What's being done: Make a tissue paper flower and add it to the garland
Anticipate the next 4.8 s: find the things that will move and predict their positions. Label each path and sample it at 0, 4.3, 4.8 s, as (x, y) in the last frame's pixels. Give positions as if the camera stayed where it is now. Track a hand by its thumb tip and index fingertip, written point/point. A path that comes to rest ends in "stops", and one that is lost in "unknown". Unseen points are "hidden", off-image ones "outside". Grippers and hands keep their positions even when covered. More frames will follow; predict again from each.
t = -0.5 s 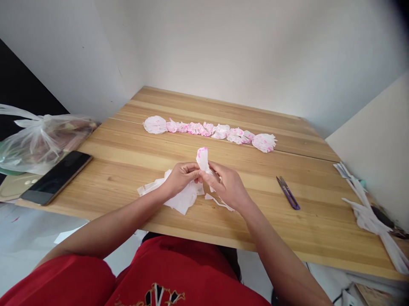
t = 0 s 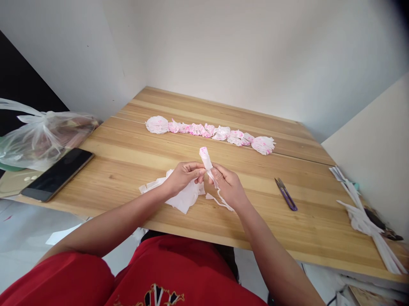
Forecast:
pink-edged white tissue paper flower: (208, 168) (203, 175) (204, 175)
left hand: (209, 171)/(204, 178) (201, 171)/(196, 184) (202, 174)/(196, 183)

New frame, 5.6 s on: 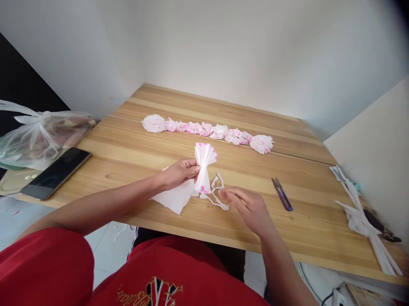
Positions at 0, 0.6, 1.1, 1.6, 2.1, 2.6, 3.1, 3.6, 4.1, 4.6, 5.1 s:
pink-edged white tissue paper flower: (204, 167) (205, 175) (208, 174) (205, 170) (208, 171) (207, 177) (206, 180) (204, 189) (207, 181) (210, 175) (210, 180)
left hand: (202, 169)/(199, 175) (205, 179)/(204, 184) (209, 181)/(207, 181) (202, 174)/(204, 180) (209, 180)/(206, 182) (205, 178)/(192, 190) (203, 179)/(186, 188) (206, 180)/(194, 188) (206, 180)/(199, 185) stops
right hand: (227, 195)/(220, 196) (209, 178)/(204, 175) (212, 169)/(210, 173) (206, 175)/(201, 179) (204, 169)/(202, 172) (208, 182)/(210, 162) (209, 182)/(201, 183) (208, 183)/(201, 185) (213, 178)/(207, 177) (211, 174)/(209, 186) (212, 183)/(202, 176)

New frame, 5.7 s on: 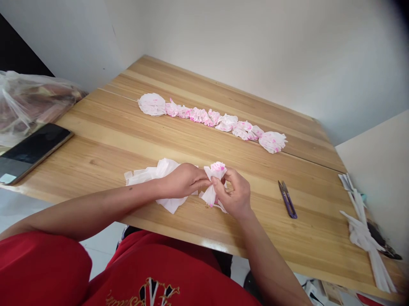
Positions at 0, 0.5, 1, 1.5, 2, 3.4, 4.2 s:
pink-edged white tissue paper flower: (214, 182) (212, 171) (212, 178) stops
left hand: (213, 182)/(202, 187) (211, 168)/(202, 180) (213, 179)/(201, 188) (209, 177)/(203, 181) (209, 180)/(198, 187) (208, 172)/(194, 183) (211, 179)/(205, 183)
right hand: (215, 177)/(214, 171) (226, 175)/(225, 162) (216, 181)/(211, 178) (214, 173)/(216, 163) (221, 178)/(211, 176) (221, 175)/(217, 164) (214, 171)/(211, 161)

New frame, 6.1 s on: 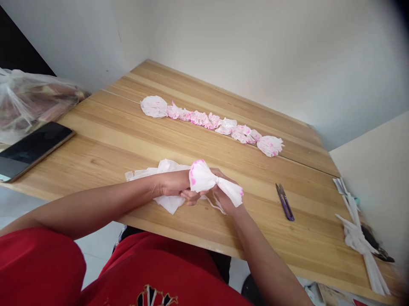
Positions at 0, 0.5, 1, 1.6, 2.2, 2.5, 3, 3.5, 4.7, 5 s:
pink-edged white tissue paper flower: (215, 180) (223, 172) (210, 179) (212, 179) (211, 172) (209, 175) (211, 175) (206, 177) (208, 174) (208, 173)
left hand: (210, 189)/(203, 195) (216, 178)/(209, 180) (215, 175)/(213, 177) (212, 173)/(213, 173) (211, 166)/(210, 173) (213, 167)/(209, 173) (214, 172)/(212, 172) (212, 175)/(207, 169) (214, 189)/(216, 180) (214, 189)/(213, 183)

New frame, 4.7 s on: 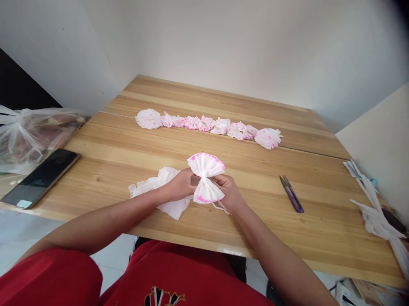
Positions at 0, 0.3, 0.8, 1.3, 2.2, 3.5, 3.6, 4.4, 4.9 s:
pink-edged white tissue paper flower: (205, 177) (205, 176) (204, 177) (203, 178) (201, 179) (203, 177) (203, 177) (197, 172) (196, 171)
left hand: (212, 192)/(214, 181) (212, 192)/(211, 185) (209, 185)/(206, 182) (212, 194)/(206, 193) (212, 184)/(216, 180) (216, 191)/(213, 190) (217, 191)/(217, 187) (212, 178)/(205, 184) (209, 170)/(212, 170)
right hand: (204, 181)/(200, 181) (202, 184)/(200, 183) (203, 184)/(206, 192) (198, 191)/(202, 195) (200, 186)/(202, 198) (201, 185)/(205, 192) (201, 185)/(205, 191) (199, 183)/(201, 191) (201, 181)/(201, 190)

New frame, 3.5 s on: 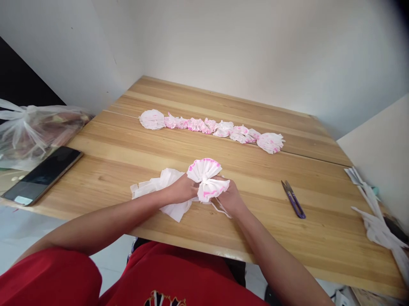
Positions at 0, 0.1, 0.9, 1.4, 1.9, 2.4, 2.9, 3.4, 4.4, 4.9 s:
pink-edged white tissue paper flower: (206, 179) (206, 179) (200, 175) (199, 173) (202, 177) (204, 185) (201, 184) (202, 180) (204, 192) (206, 199)
left hand: (219, 194)/(216, 193) (221, 194)/(220, 190) (216, 181)/(208, 187) (213, 173)/(216, 172) (221, 198)/(216, 192) (222, 202)/(223, 187) (222, 199)/(216, 181) (221, 187)/(218, 180) (216, 194)/(214, 194) (214, 197)/(215, 195)

